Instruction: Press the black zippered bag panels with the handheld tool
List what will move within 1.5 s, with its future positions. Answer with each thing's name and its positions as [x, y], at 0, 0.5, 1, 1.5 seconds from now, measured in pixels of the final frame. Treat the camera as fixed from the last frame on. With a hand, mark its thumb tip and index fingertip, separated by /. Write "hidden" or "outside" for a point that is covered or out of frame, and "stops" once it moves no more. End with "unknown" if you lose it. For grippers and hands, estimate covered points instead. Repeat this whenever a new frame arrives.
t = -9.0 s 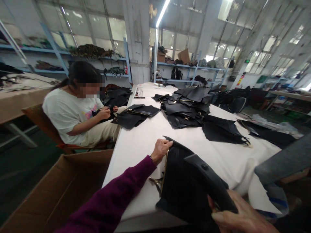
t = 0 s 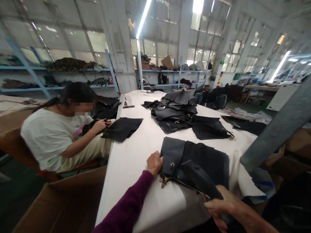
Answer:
black handheld pressing tool: [202, 180] [202, 184] [194, 187] [204, 167]
black zippered bag panel: [193, 165] [193, 166] [193, 166] [186, 185]
left hand: [162, 157]/[161, 158] [172, 162]/[172, 159] [170, 162]/[173, 157] [180, 157]/[182, 155]
right hand: [206, 202]/[206, 199] [207, 205]/[209, 204] [209, 215]/[207, 211] [207, 185]/[210, 188]

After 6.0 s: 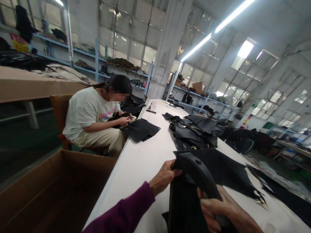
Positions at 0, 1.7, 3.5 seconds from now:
black handheld pressing tool: [200, 176] hidden [206, 229]
black zippered bag panel: [185, 197] outside [164, 215]
left hand: [186, 173]/[188, 169] [186, 223]/outside [178, 228]/[182, 218]

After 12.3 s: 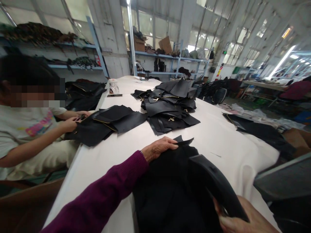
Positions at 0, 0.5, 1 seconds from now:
black handheld pressing tool: hidden [231, 190] [242, 225]
black zippered bag panel: [170, 188] [173, 215] outside
left hand: [179, 149]/[180, 149] [184, 175]/[189, 170] [193, 189]/[195, 178]

